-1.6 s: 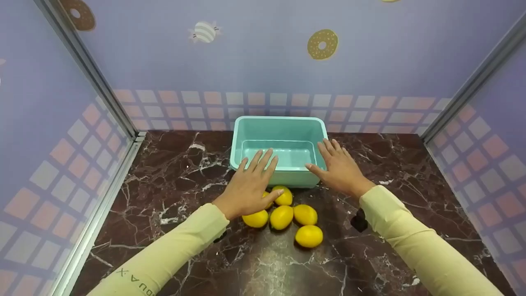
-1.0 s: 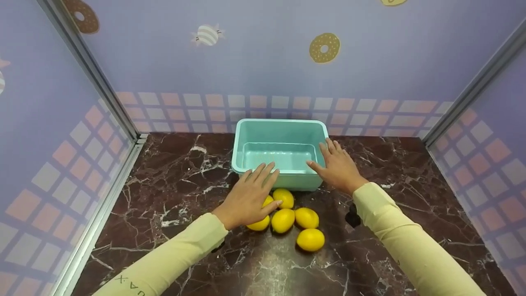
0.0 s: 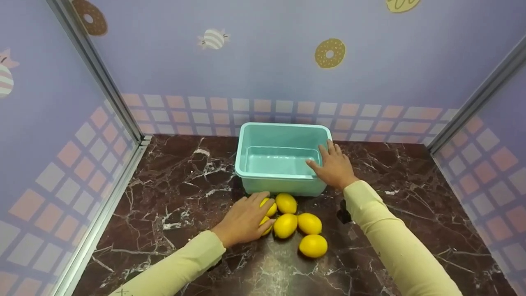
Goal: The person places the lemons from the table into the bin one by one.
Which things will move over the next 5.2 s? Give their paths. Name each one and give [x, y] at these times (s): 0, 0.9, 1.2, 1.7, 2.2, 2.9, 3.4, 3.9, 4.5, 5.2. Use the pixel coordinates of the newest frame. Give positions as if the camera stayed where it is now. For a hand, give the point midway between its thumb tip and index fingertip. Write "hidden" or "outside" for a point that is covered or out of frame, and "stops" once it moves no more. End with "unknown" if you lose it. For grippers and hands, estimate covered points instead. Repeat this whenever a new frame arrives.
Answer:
yellow lemon: [262, 225] [262, 225] [262, 225] [262, 225] [262, 227] [262, 227] [265, 224] [268, 220] [271, 214] [273, 208]
left hand: [271, 207] [265, 219] [263, 221] [264, 222] [262, 222] [261, 223] [264, 221] [267, 218] [271, 211] [272, 207]
right hand: [311, 149] [310, 149] [309, 149] [314, 160] stops

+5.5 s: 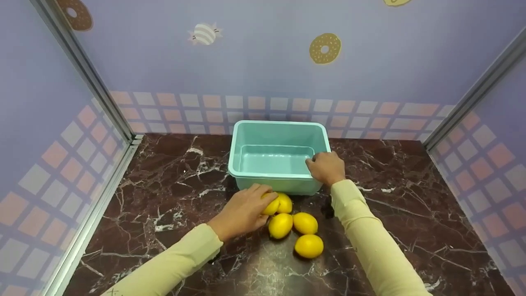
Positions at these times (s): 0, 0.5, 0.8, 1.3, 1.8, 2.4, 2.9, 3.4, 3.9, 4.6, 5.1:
yellow lemon: [269, 204] [273, 198] [276, 194] [279, 187] [280, 182] [283, 175] [283, 170] [286, 166] [288, 163] [289, 157] [287, 153]
left hand: [269, 202] [273, 196] [275, 194] [277, 186] [278, 180] [281, 175] [282, 169] [286, 165] [288, 161] [289, 157] [287, 152]

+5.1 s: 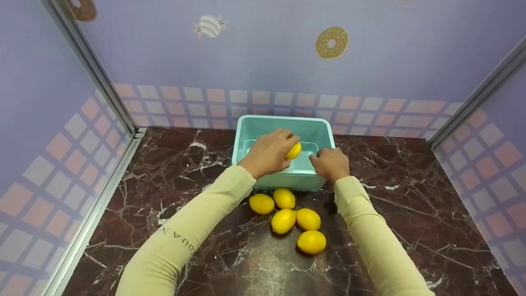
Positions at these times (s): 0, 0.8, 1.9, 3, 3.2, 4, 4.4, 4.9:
yellow lemon: [292, 149] [287, 143] [289, 138] [292, 137] [284, 160] stops
left hand: [292, 148] [287, 140] [288, 135] [290, 134] [289, 133] [286, 133] [286, 135] [285, 137]

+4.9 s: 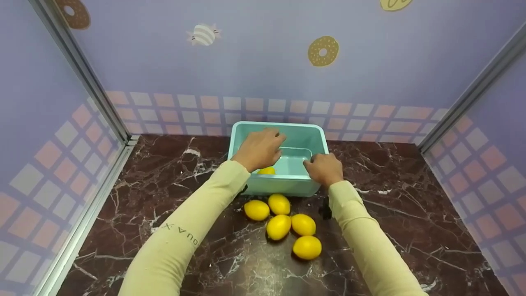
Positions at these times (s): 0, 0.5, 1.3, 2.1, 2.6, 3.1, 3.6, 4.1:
left hand: [279, 143] [276, 148] [274, 157] [275, 173] [276, 181] [276, 191] [273, 199] [271, 204]

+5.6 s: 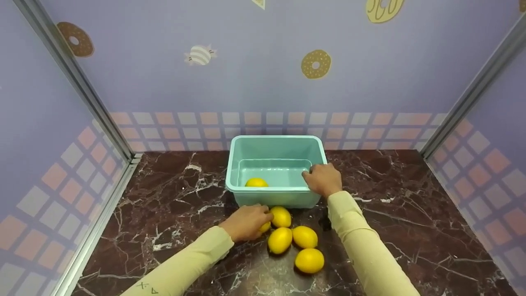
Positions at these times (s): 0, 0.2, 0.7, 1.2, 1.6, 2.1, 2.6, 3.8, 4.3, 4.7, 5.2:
yellow lemon: [261, 225] [261, 225] [259, 228] [260, 228] [260, 226] [264, 224] [268, 220] [271, 216] [273, 209] [275, 199] [277, 194]
left hand: [264, 221] [263, 220] [262, 223] [263, 226] [261, 224] [264, 224] [268, 219] [271, 214] [273, 209] [276, 198] [278, 193]

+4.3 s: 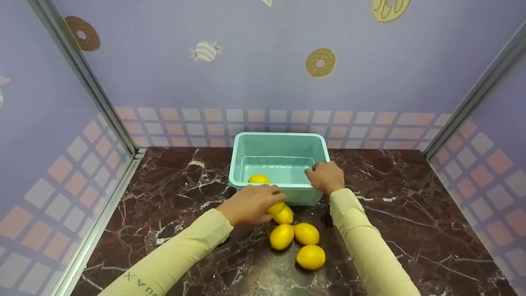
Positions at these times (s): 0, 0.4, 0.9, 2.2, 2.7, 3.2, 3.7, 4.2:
yellow lemon: [275, 206] [278, 195] [280, 191] [278, 181] [274, 176] [274, 172] [276, 169] [278, 164]
left hand: [275, 205] [279, 195] [281, 189] [280, 179] [276, 174] [275, 171] [278, 167] [280, 162]

